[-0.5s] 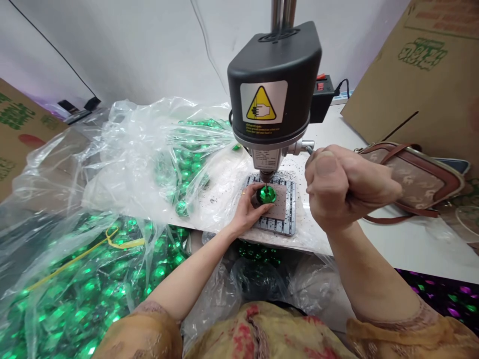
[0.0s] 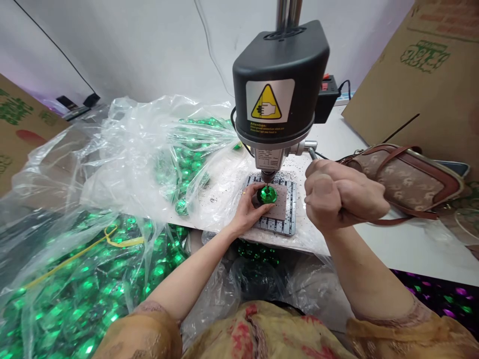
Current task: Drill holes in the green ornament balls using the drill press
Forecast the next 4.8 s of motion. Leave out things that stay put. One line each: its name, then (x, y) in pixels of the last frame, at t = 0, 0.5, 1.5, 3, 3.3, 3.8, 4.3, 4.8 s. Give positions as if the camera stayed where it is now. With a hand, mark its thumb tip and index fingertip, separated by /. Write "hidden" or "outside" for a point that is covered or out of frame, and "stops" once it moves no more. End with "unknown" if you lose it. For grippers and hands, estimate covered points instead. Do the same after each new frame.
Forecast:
drill press feed lever: (313, 155) (316, 146) (312, 147) (323, 145) (321, 145) (316, 148) (314, 152) (314, 154)
green ornament ball: hidden hidden (196, 165) (262, 190) (267, 195) stops
left hand: (274, 204)/(265, 186) (274, 204)/(263, 187) (200, 179)/(207, 175) (263, 192)/(258, 182) (272, 203)/(265, 185) stops
right hand: (308, 180)/(329, 204) (352, 91)/(336, 160) (350, 87)/(344, 151) (353, 98)/(348, 160) (351, 100)/(349, 160) (333, 144)/(335, 189) (319, 164)/(339, 196) (308, 177)/(334, 203)

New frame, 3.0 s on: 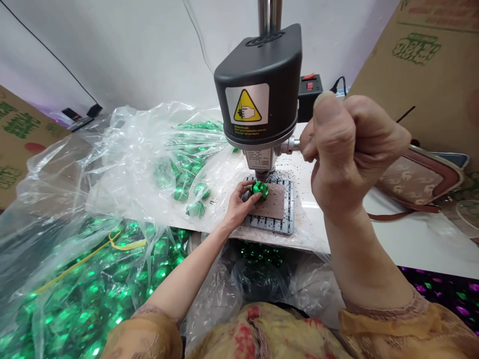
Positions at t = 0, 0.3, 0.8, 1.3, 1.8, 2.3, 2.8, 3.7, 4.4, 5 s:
drill press feed lever: (301, 145) (300, 145) (297, 147) (298, 151) (299, 153) (300, 154) (297, 148) (300, 144) (304, 144) (306, 142)
green ornament ball: (259, 190) (265, 195) (265, 194) (265, 195) (265, 195) (264, 195) (270, 261) hidden hidden hidden
green ornament ball: (201, 191) (201, 191) (201, 191) (201, 191) (201, 191) (201, 191) (201, 191) (193, 182) (251, 193) (264, 193)
left hand: (260, 193)/(255, 182) (269, 203)/(262, 185) (270, 203)/(262, 186) (270, 202)/(263, 186) (270, 202)/(263, 186) (270, 202)/(262, 186) (272, 275)/(279, 261) (205, 190)/(206, 182) (252, 193)/(248, 181) (267, 200)/(261, 185)
right hand: (320, 100)/(328, 158) (318, 102)/(329, 158) (309, 143)/(319, 186) (301, 163)/(325, 193) (294, 176)/(322, 201) (296, 172)/(318, 202) (325, 74)/(329, 142) (321, 85)/(326, 150) (316, 91)/(333, 154) (321, 91)/(329, 152)

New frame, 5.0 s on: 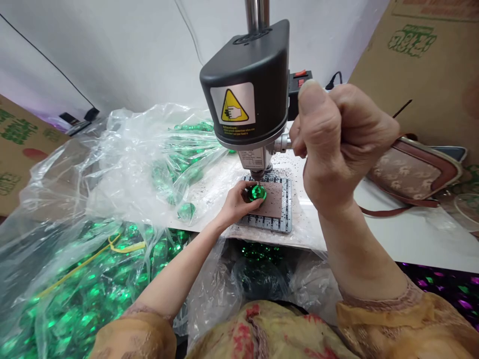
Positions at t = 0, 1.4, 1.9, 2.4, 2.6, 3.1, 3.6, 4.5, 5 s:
drill press feed lever: (293, 142) (291, 152) (291, 155) (291, 137) (293, 138) (287, 140) (290, 138) stops
green ornament ball: (257, 193) (252, 195) (253, 196) (243, 219) (263, 265) hidden hidden hidden hidden
green ornament ball: (186, 210) (186, 210) (186, 210) (186, 210) (186, 210) (186, 210) (176, 203) (185, 202) (237, 199)
left hand: (264, 199)/(258, 184) (269, 200)/(259, 186) (269, 200)/(259, 185) (270, 223)/(262, 207) (269, 272)/(280, 263) (208, 211)/(219, 203) (187, 213)/(191, 207) (198, 203)/(198, 194) (247, 196)/(242, 186)
right hand: (301, 90)/(317, 151) (287, 174)/(313, 200) (284, 182)/(311, 207) (307, 36)/(316, 103) (315, 35)/(321, 98) unknown

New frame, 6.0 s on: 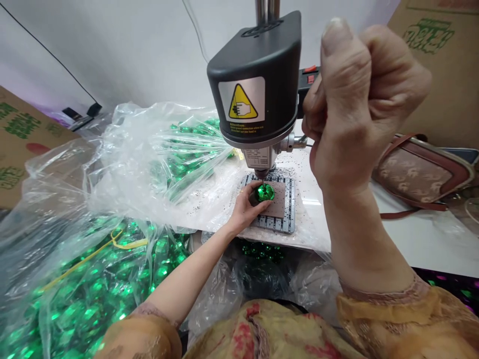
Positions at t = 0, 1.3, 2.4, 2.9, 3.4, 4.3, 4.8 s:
drill press feed lever: (305, 136) (300, 155) (295, 139) (294, 134) (301, 139) stops
green ornament ball: hidden hidden hidden (197, 165) (193, 178) (257, 190) (265, 194)
left hand: (272, 199)/(263, 182) (272, 200)/(263, 184) (215, 187)/(224, 188) (204, 171)/(205, 160) (206, 179)/(205, 174) (261, 196)/(255, 181) (271, 201)/(263, 182)

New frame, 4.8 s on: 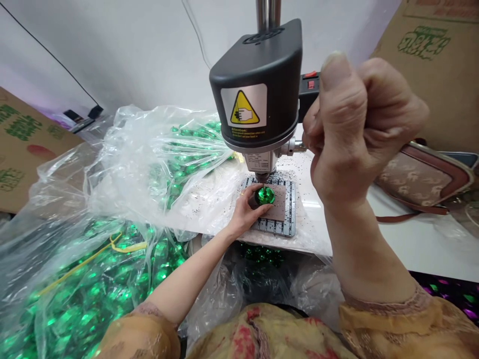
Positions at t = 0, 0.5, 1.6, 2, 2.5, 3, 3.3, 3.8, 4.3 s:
green ornament ball: (265, 196) (266, 197) (261, 211) hidden hidden hidden hidden hidden hidden
green ornament ball: hidden hidden hidden hidden (202, 166) (240, 186) (256, 190) (263, 194) (266, 196)
left hand: (272, 204)/(264, 185) (272, 204)/(264, 187) (272, 222)/(262, 205) (252, 252)/(256, 243) (213, 169)/(213, 163) (241, 186)/(237, 176) (261, 198)/(256, 181) (267, 198)/(261, 183) (271, 205)/(263, 188)
right hand: (326, 68)/(338, 143) (308, 161)/(329, 197) (323, 70)/(332, 143) (329, 63)/(335, 136) (328, 68)/(337, 144) (326, 76)/(326, 148) (326, 81)/(330, 152) (320, 86)/(339, 155) (319, 121)/(323, 175)

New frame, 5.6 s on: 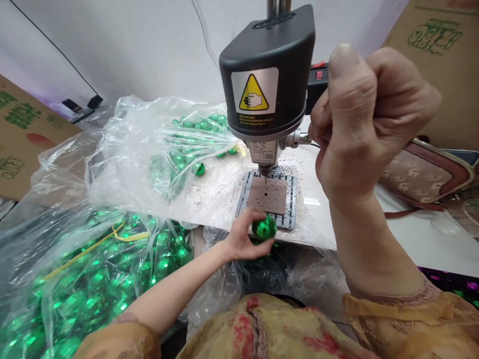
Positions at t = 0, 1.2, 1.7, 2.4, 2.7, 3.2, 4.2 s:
drill press feed lever: (311, 137) (310, 134) (312, 133) (309, 136) (307, 141) (306, 146) (311, 133)
green ornament ball: (198, 170) (245, 181) (268, 184) (270, 184) (266, 185) (263, 188) hidden
left hand: (272, 238)/(269, 220) (243, 175)/(244, 173) (266, 191)/(261, 180) (273, 195)/(266, 180) (274, 195)/(266, 181) (274, 196)/(266, 180) (256, 240)/(259, 227)
right hand: (334, 51)/(342, 126) (340, 59)/(345, 132) (340, 63)/(340, 139) (322, 130)/(325, 179) (315, 150)/(330, 185) (301, 171)/(324, 194) unknown

